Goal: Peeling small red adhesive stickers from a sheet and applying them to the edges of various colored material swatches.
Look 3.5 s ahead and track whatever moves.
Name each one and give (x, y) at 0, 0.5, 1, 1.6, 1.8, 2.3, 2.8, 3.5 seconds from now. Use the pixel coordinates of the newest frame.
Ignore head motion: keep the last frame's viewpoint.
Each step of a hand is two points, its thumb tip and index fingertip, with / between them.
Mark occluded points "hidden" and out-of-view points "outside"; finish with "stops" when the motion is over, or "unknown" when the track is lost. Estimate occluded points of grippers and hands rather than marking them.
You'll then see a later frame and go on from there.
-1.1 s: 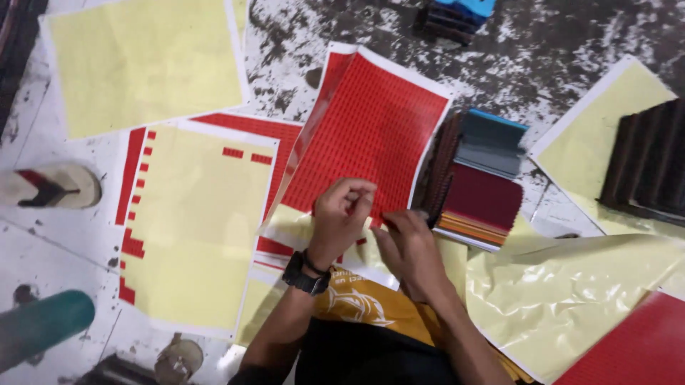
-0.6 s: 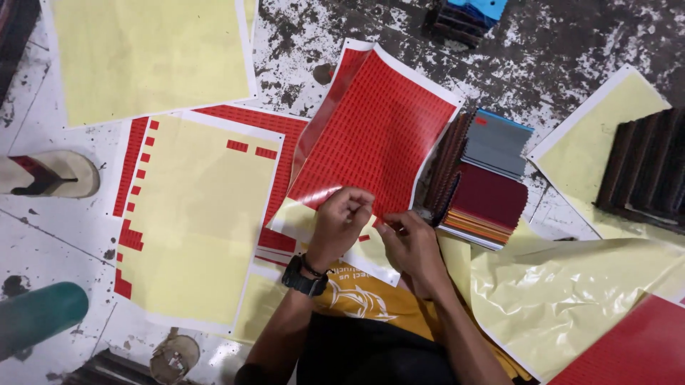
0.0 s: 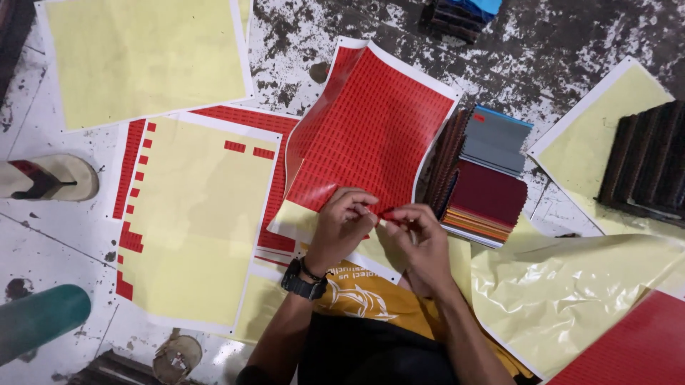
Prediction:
left hand: (372, 216)/(375, 200) (371, 213)/(374, 199) (373, 215)/(365, 186) (365, 228)/(360, 188) (373, 238)/(369, 197) (349, 210)/(341, 182) (363, 223)/(335, 181) (337, 203)/(314, 173)
right hand: (387, 224)/(393, 214) (370, 228)/(376, 219) (379, 232)/(391, 203) (368, 241)/(374, 240) (378, 234)/(379, 234) (362, 221)/(369, 213) (362, 235)/(368, 221) (360, 223)/(366, 220)

